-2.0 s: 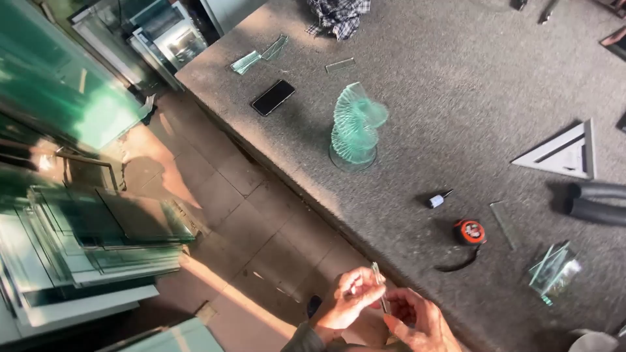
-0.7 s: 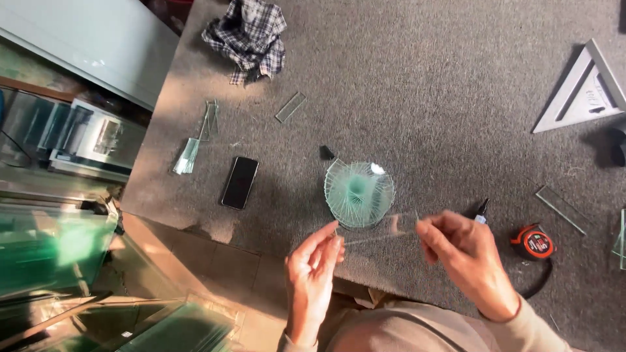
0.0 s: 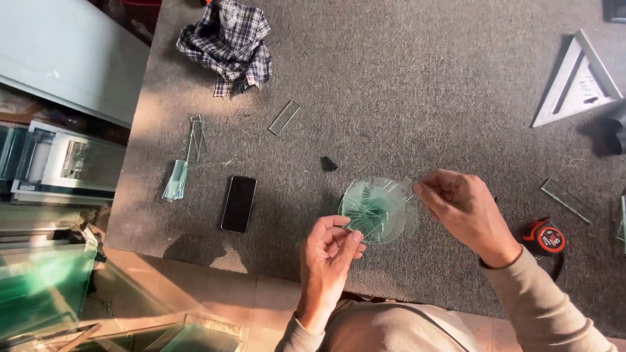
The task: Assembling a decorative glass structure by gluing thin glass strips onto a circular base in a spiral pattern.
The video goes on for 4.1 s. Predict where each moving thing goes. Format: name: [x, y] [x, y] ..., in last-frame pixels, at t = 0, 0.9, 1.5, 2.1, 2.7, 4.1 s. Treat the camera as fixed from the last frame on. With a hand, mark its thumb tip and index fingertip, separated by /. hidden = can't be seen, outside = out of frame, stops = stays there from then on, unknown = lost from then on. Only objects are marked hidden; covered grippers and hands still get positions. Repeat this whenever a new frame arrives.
left hand: [359, 234]/[351, 223] [364, 236]/[352, 223] [384, 243]/[383, 236] [391, 241]/[391, 238] [328, 229]/[322, 221] [332, 169]/[362, 172]
right hand: [413, 187]/[418, 203] [395, 173]/[398, 182] [373, 170]/[378, 178] [368, 170]/[372, 178] [451, 189]/[452, 201] [395, 241]/[387, 252]

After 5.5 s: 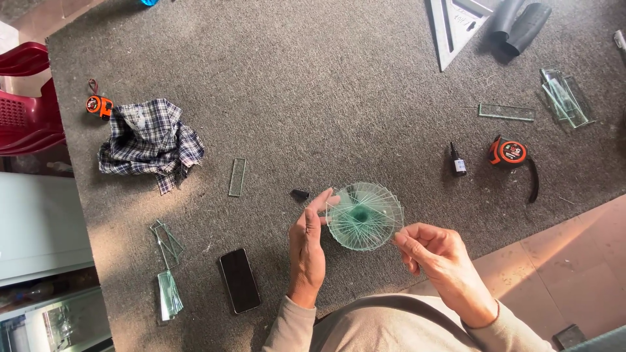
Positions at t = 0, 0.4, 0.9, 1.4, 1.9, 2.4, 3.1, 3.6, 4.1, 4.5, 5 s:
clear glass strip: [362, 217] [365, 219] [361, 205] [363, 204] [366, 209] [365, 209] [363, 211] [360, 211] [357, 210] [360, 210] [360, 202]
left hand: [309, 212]/[331, 190] [309, 226]/[331, 195] [328, 230]/[333, 224] [330, 225]/[323, 210] [339, 236]/[324, 216] [338, 234]/[323, 214] [349, 244]/[327, 218] [357, 248]/[318, 214] [338, 243]/[307, 215] [327, 225]/[319, 214] [326, 215]/[319, 208]
right hand: [397, 235]/[397, 249] [405, 239]/[405, 251] [391, 188]/[397, 202] [393, 189]/[411, 206] [395, 193]/[404, 206] [396, 198]/[401, 205] [378, 183]/[382, 189] [371, 179]/[376, 186] [369, 180]/[377, 187] [391, 199]/[403, 208] [397, 201]/[393, 191]

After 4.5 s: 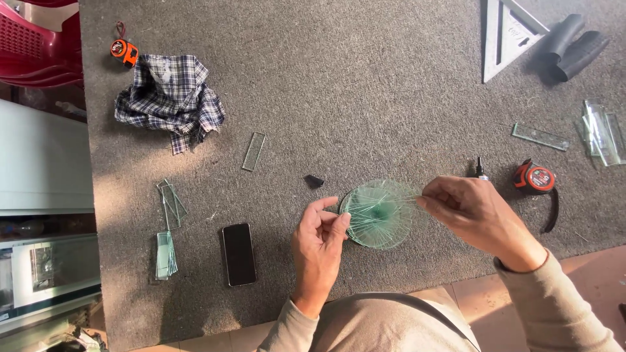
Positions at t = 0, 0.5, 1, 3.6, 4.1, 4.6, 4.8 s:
clear glass strip: [381, 207] [382, 200] [384, 203] [388, 189] [419, 327] [485, 323] [573, 258]
left hand: [347, 216]/[339, 204] [348, 206]/[340, 197] [350, 196]/[342, 187] [390, 222]/[396, 205] outside outside [403, 344]/[386, 340]
right hand: [417, 203]/[427, 214] [422, 206]/[419, 194] [423, 225]/[421, 203] unknown

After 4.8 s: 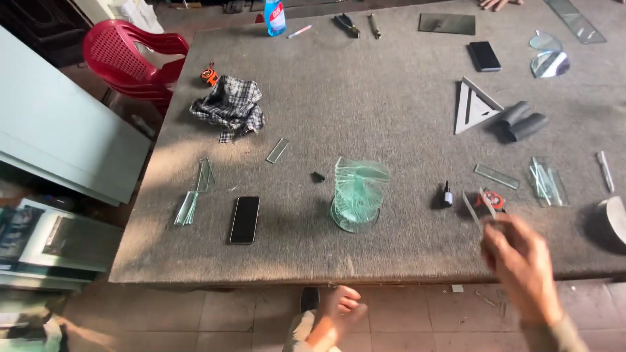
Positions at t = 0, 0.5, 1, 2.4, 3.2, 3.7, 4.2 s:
clear glass strip: [479, 209] [320, 130] [443, 211] [405, 213] stops
left hand: [361, 309]/[347, 303] [302, 255]/[300, 254] [293, 203]/[287, 192] unknown
right hand: [478, 227]/[475, 228] [327, 128]/[324, 138] [447, 185]/[449, 194] [398, 254]/[402, 257] [437, 250]/[442, 236] [459, 206]/[471, 189] [438, 201]/[448, 199]

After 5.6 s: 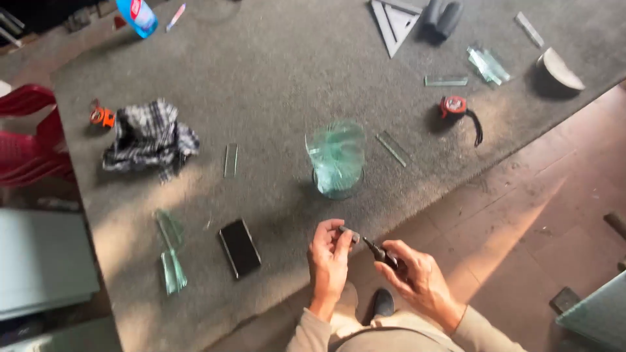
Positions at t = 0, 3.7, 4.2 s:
small black glue bottle: [383, 255] [289, 183] [289, 183]
small black cap: [347, 235] [359, 216] [355, 229]
bunch of glass strips: [488, 66] hidden [446, 74]
left hand: [349, 236]/[345, 229] [363, 208]/[353, 207] [359, 216]/[349, 214]
right hand: [377, 271]/[382, 256] [378, 88]/[382, 82] [446, 90]/[445, 74]

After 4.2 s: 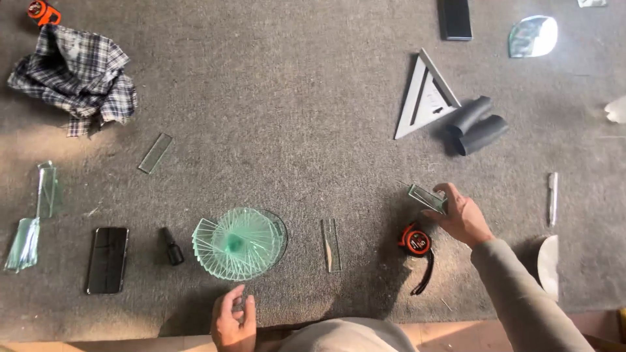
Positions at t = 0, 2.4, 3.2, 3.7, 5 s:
clear glass strip: [424, 197] hidden [322, 214] stops
bunch of glass strips: [433, 201] [336, 236] stops
left hand: [249, 297]/[242, 287] [281, 261]/[243, 242] [292, 296]/[286, 278] [331, 261]/[330, 249] [164, 234]/[163, 207]
right hand: [425, 214]/[437, 194] [342, 217]/[356, 207] [348, 255]/[359, 238] [355, 267]/[358, 273] [237, 256]/[232, 267]

